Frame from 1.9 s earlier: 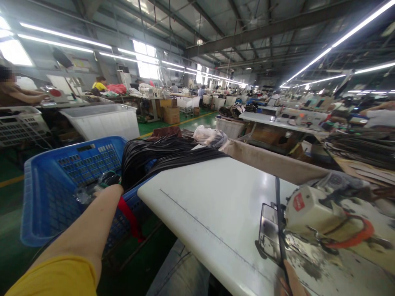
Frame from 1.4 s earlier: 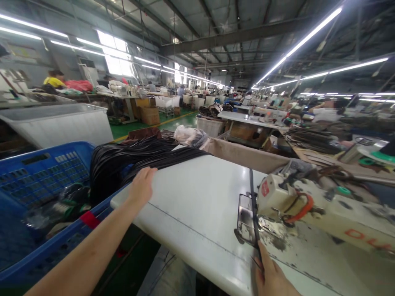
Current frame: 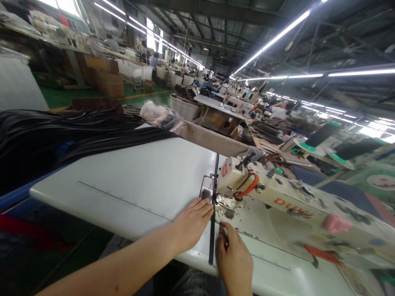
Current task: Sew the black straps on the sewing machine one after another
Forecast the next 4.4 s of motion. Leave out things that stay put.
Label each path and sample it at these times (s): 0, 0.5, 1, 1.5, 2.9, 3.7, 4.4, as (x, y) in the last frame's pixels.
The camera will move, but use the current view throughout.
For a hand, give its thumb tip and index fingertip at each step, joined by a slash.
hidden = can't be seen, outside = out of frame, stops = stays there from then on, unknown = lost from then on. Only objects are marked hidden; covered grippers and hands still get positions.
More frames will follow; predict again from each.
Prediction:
black strap: (214, 210) (214, 193) (215, 182) (217, 172) (200, 165) (196, 173) (190, 187)
left hand: (206, 221)/(215, 210) (208, 222)/(215, 209) (205, 218)/(214, 209) (200, 210)/(214, 203) (209, 195)/(209, 195) (206, 203)/(208, 203) (207, 222)/(213, 210)
right hand: (224, 235)/(222, 223) (224, 234)/(223, 225) (224, 236)/(222, 226) (225, 239)/(222, 227) (225, 242)/(221, 229) (224, 243)/(220, 230) (226, 247)/(222, 231)

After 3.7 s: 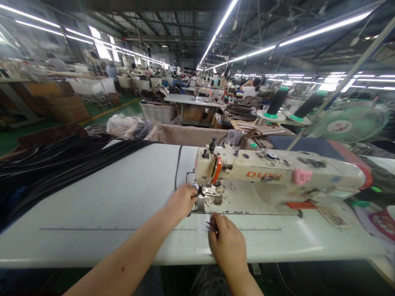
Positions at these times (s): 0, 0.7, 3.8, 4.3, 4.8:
black strap: (177, 173) (173, 189) hidden hidden (200, 229)
small thread snips: (213, 226) (214, 229) outside outside outside
left hand: (194, 198)/(197, 197) (198, 216)/(202, 202) unknown
right hand: (218, 229)/(212, 218) (220, 232)/(213, 218) outside outside outside

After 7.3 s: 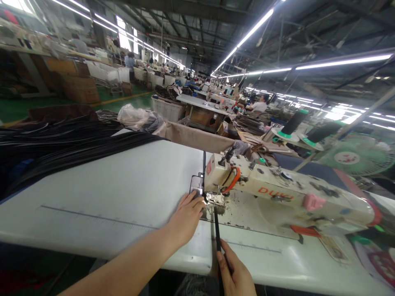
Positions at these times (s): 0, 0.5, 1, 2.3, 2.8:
black strap: (204, 173) (204, 168) hidden (183, 164) (162, 179)
black strap: (217, 232) (205, 227) (205, 219) (204, 206) (204, 206)
small thread snips: hidden (215, 250) (212, 239) (206, 226) (185, 216)
left hand: (200, 211)/(206, 207) (198, 188)/(203, 181) unknown
right hand: (218, 252)/(215, 238) (208, 242)/(207, 224) (207, 234)/(203, 220) (203, 225)/(200, 222) (185, 209)/(179, 218)

